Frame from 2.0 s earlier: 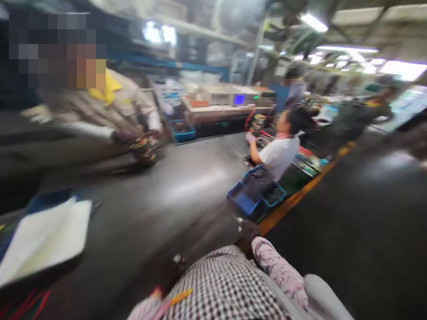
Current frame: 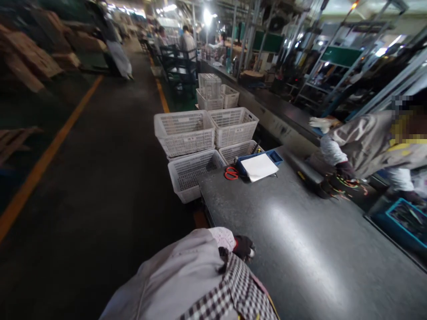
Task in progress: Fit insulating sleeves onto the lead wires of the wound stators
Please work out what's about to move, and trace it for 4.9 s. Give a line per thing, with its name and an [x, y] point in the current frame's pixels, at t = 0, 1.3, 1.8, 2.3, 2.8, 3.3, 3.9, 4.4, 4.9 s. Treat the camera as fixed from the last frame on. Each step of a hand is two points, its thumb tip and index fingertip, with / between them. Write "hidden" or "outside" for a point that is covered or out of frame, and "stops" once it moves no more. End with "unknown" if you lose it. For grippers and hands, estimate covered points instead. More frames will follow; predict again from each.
wound stator with lead wires: hidden hidden hidden hidden [308, 274] [305, 270] [302, 267] stops
yellow-handled metal pick: hidden hidden hidden hidden outside outside outside outside [304, 314]

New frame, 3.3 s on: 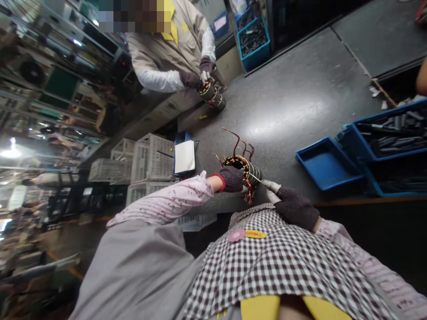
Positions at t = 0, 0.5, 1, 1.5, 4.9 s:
left hand: [245, 190]/[238, 180] [248, 186]/[240, 181] [245, 186]/[237, 182] [249, 183]/[238, 181] [247, 177]/[235, 176]
right hand: [267, 192]/[260, 180] [266, 183]/[259, 178] [257, 180]/[251, 182] [269, 192]/[264, 186] [257, 179]/[254, 178]

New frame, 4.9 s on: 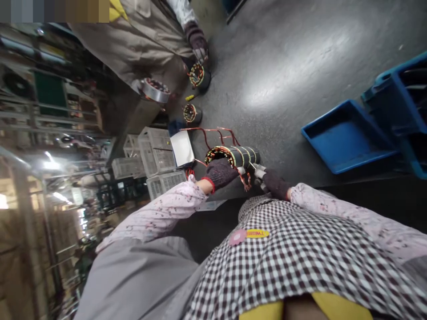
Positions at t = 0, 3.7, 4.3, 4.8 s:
wound stator with lead wires: [222, 162] [222, 192] [222, 189] [225, 189]
stack of wound stators: [246, 158] [230, 209] stops
yellow-handled metal pick: [256, 167] [278, 161] [278, 161] [273, 159]
left hand: [242, 170]/[230, 170] [228, 189]/[222, 175] [210, 182]/[214, 165] [219, 184]/[222, 174]
right hand: [255, 169]/[253, 166] [251, 185]/[263, 165] [251, 184]/[261, 172] [250, 188]/[261, 179]

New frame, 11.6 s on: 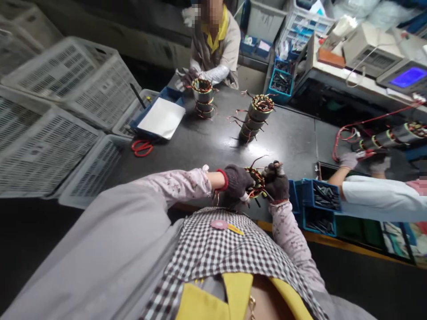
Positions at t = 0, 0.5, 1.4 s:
left hand: [246, 202]/[247, 192] [251, 200]/[254, 192] [243, 194]/[249, 181]
right hand: [274, 162]/[261, 168] [261, 177]/[257, 174] [259, 181]/[256, 179]

